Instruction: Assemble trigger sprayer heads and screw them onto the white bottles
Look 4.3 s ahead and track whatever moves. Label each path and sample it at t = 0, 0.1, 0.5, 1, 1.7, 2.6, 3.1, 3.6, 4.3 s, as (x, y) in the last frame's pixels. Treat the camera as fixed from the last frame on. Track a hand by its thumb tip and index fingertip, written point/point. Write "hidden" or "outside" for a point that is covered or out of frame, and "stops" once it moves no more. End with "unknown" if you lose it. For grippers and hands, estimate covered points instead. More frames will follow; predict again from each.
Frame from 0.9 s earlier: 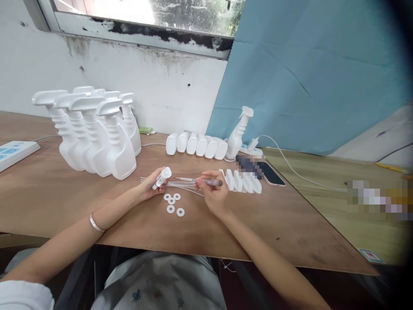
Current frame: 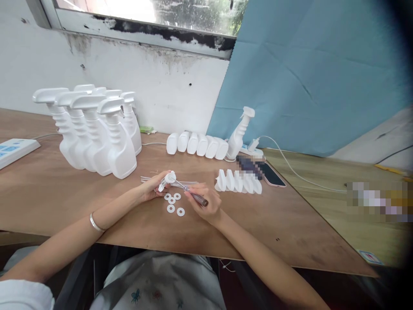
white trigger sprayer head: (168, 180) (168, 181) (169, 179) (169, 178) (168, 179) (169, 181) (167, 186) (166, 190) (172, 187)
small screwdriver: (194, 196) (195, 196) (187, 195) (187, 192) (189, 190) (199, 178) (201, 177) (202, 178) (187, 191)
left hand: (172, 172)/(170, 181) (173, 173)/(170, 182) (170, 171)/(169, 179) (169, 170)/(170, 179) (170, 171)/(170, 179) (171, 171)/(169, 181) (175, 177)/(170, 185) (176, 180)/(171, 188) (178, 177)/(176, 186)
right hand: (189, 195)/(190, 193) (189, 194)/(190, 192) (183, 191)/(183, 191) (182, 192)/(182, 192) (185, 190)/(186, 189) (193, 176)/(195, 177) (198, 172)/(199, 175) (197, 174)/(200, 178) (179, 191)/(179, 190)

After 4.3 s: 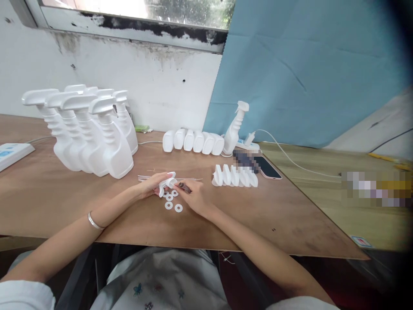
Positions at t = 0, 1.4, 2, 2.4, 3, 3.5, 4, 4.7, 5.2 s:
white trigger sprayer head: (166, 183) (218, 176) (210, 173) stops
small screwdriver: (183, 187) (173, 213) (171, 205) (175, 204) stops
white spray bottle body: (118, 155) (118, 155) (119, 150) (117, 159) (162, 203) (168, 196) (138, 192) (101, 187) (155, 139)
white trigger sprayer head: (103, 106) (103, 106) (102, 106) (102, 110) (206, 181) (221, 182) (238, 177) (251, 174) (232, 176)
translucent dip tube: hidden hidden hidden hidden hidden hidden (214, 179) (197, 171) (185, 187)
left hand: (174, 174)/(173, 183) (210, 167)/(216, 170) (119, 153)/(97, 149) (122, 165)/(106, 166) (142, 219)/(138, 206) (139, 208)/(147, 199) unknown
right hand: (175, 188)/(176, 187) (171, 206)/(170, 200) (182, 203)/(172, 190) (177, 196)/(176, 183) (204, 169)/(198, 174) (221, 168)/(221, 176) (236, 165)/(233, 172) (257, 161)/(248, 169) (234, 165)/(229, 174)

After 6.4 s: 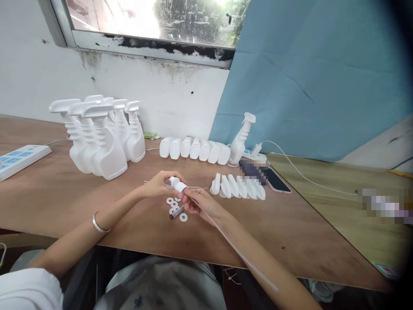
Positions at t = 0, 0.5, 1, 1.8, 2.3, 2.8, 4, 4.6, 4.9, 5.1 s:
small screwdriver: (177, 212) (177, 212) (177, 212) (177, 212) (176, 211) (188, 194) (181, 202) (196, 183) (194, 188) (193, 189)
white trigger sprayer head: (177, 184) (156, 177) (148, 174) (152, 170) (161, 180) (164, 188) (168, 186) (165, 188) (164, 193) (164, 197)
translucent dip tube: (232, 245) (202, 239) (174, 180) (179, 174) hidden hidden hidden hidden hidden hidden
left hand: (181, 198)/(185, 185) (159, 173)/(163, 177) (142, 161)/(155, 172) (152, 158)/(164, 162) (168, 169)/(174, 175) (174, 178)/(175, 185) (172, 177)/(171, 188) (174, 179)/(174, 187) (174, 185)/(172, 192) (175, 189)/(172, 195)
right hand: (183, 188)/(183, 203) (174, 200)/(175, 217) (198, 166)/(199, 170) (198, 175)/(197, 170) (185, 205)/(178, 205) (183, 194)/(183, 192) (180, 196)/(179, 197) (189, 182)/(193, 182) (186, 190)/(191, 188) (186, 191)/(189, 189)

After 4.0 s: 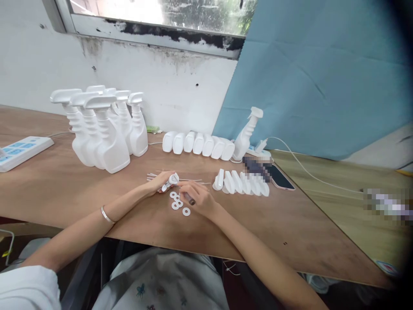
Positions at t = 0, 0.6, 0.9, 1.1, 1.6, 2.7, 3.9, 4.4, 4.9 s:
small screwdriver: (187, 196) (202, 179) (201, 183) (200, 184) (192, 185) (186, 189) (224, 168) (213, 174) (213, 176)
white trigger sprayer head: (171, 181) (168, 183) (168, 187) (168, 192) (170, 188) (164, 172) (205, 165) (220, 171) (247, 184)
bunch of translucent dip tubes: (184, 182) (184, 182) (184, 182) (184, 182) (184, 182) (184, 182) (183, 182) (175, 182) (174, 182)
left hand: (176, 171)/(175, 182) (177, 174)/(178, 182) (178, 180)/(176, 187) (179, 183)/(176, 190) (179, 178)/(177, 185) (168, 159)/(175, 162) (178, 187)/(179, 175) (160, 181)/(161, 181) (167, 184)/(169, 179)
right hand: (184, 191)/(183, 192) (194, 177)/(198, 178) (190, 185)/(195, 183) (190, 186)/(194, 184) (184, 185)/(183, 183) (180, 195)/(183, 194) (213, 169)/(215, 171) (213, 174)/(214, 175) (210, 177)/(215, 176)

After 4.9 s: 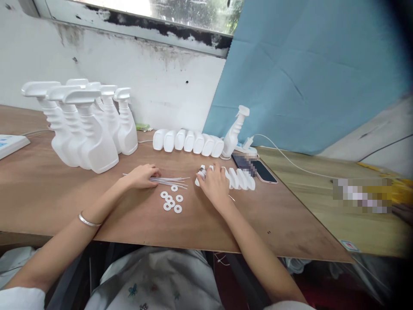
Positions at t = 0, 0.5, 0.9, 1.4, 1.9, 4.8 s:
small screwdriver: (203, 173) (290, 195) (279, 205) (263, 206) (193, 197) (200, 201)
white trigger sprayer head: (233, 179) (267, 195) (265, 202) stops
white trigger sprayer head: (82, 97) (82, 97) (82, 97) (82, 97) (83, 99) (251, 183)
left hand: (158, 183)/(160, 177) (167, 183)/(166, 179) (170, 181)/(170, 180) (163, 162)/(162, 149) (104, 151)/(79, 144) unknown
right hand: (201, 174)/(205, 172) (273, 192)/(274, 196) (267, 202)/(270, 205) (251, 199)/(253, 201) (206, 206)/(194, 200) (260, 171)/(248, 181)

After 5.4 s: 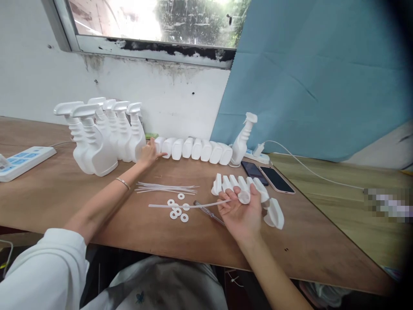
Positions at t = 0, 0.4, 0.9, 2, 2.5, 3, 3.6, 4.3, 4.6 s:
small screwdriver: (206, 211) (206, 211) (206, 211) (206, 211) (206, 211) (200, 208) (194, 205) (187, 189) (187, 197)
white trigger sprayer head: (245, 195) (231, 193) (195, 171) (170, 184) (152, 171) (157, 170) (167, 185) stops
translucent dip tube: (192, 206) (182, 221) (199, 246) (205, 243) (169, 190) hidden hidden hidden hidden
left hand: (166, 152)/(153, 141) (165, 146)/(154, 139) (175, 159)/(182, 151) (178, 176)/(176, 185) (154, 156)/(158, 168) (158, 157)/(162, 166) (173, 175)/(175, 180) (176, 176)/(177, 184) (176, 176)/(177, 185)
right hand: (251, 182)/(241, 194) (238, 182)/(229, 193) (189, 173)/(192, 193) (180, 182)/(186, 205) (205, 167)/(201, 175) (191, 183)/(192, 179) (201, 214)/(197, 212) (189, 190)/(192, 187) (187, 198)/(188, 193)

